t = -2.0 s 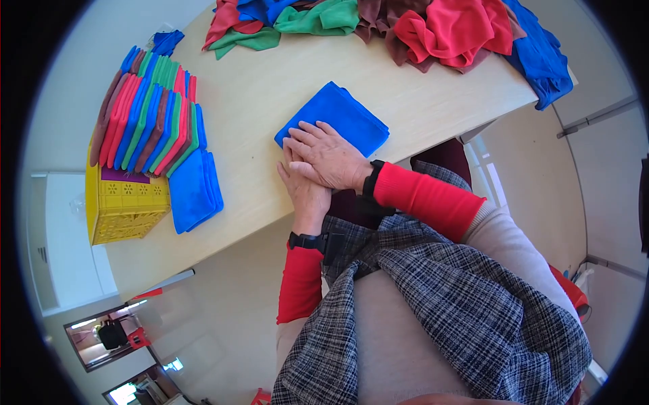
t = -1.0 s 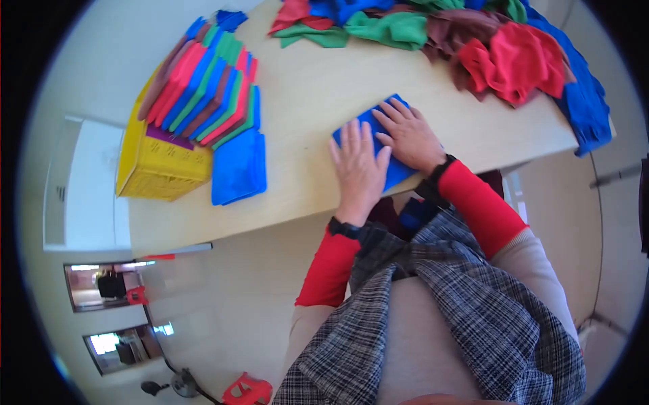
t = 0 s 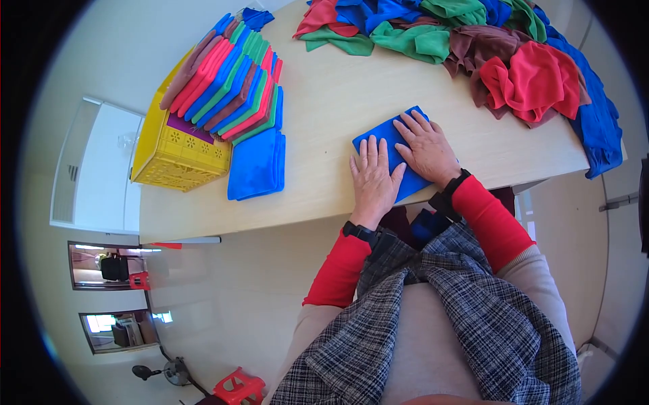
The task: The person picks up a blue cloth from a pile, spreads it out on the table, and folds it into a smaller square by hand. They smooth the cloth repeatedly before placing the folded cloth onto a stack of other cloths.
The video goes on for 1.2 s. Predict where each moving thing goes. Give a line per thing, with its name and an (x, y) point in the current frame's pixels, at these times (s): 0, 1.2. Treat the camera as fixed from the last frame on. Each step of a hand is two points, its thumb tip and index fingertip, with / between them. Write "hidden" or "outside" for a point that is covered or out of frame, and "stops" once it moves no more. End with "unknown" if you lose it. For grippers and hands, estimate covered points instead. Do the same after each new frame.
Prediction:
right hand: (399, 145)/(400, 121) (387, 155)/(386, 129)

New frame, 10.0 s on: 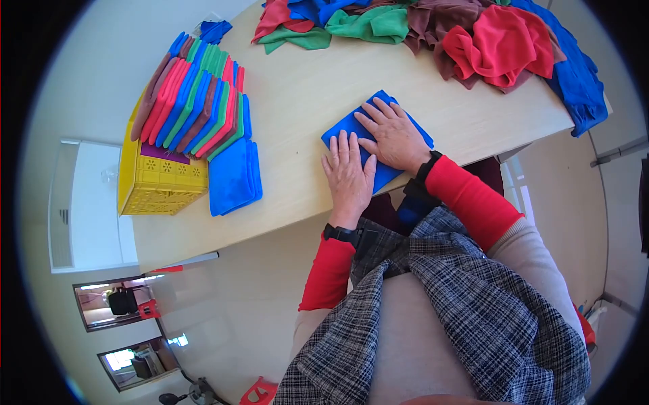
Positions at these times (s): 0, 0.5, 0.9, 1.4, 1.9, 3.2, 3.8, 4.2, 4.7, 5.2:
folded blue cloth: (376, 141) (377, 142) (377, 158) (368, 190) (366, 197) (369, 160) (375, 150) (373, 151) stops
left hand: (373, 157)/(350, 135) (372, 162)/(347, 139) (361, 215)/(348, 198) (347, 208)/(359, 195) (350, 212)/(353, 199) (357, 155)/(341, 134) (371, 162)/(354, 136) (368, 162)/(351, 138) (356, 156)/(339, 136) (347, 159)/(332, 139)
right hand: (360, 140)/(360, 113) (363, 137)/(365, 108) (365, 152)/(363, 121) unknown

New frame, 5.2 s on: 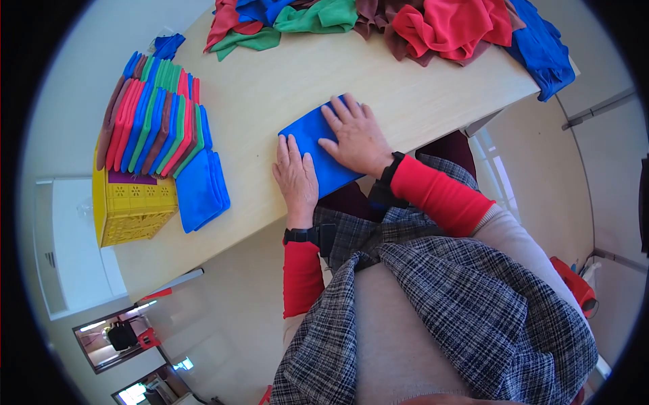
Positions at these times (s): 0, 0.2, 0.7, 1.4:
folded blue cloth: (329, 147) (328, 148) (310, 207) (180, 192)
left hand: (306, 154)/(289, 137) (300, 165)/(283, 150) (295, 224)/(301, 209) (169, 205)/(176, 195)
right hand: (323, 139)/(328, 106) (328, 138)/(331, 105) (306, 199)/(292, 167) unknown

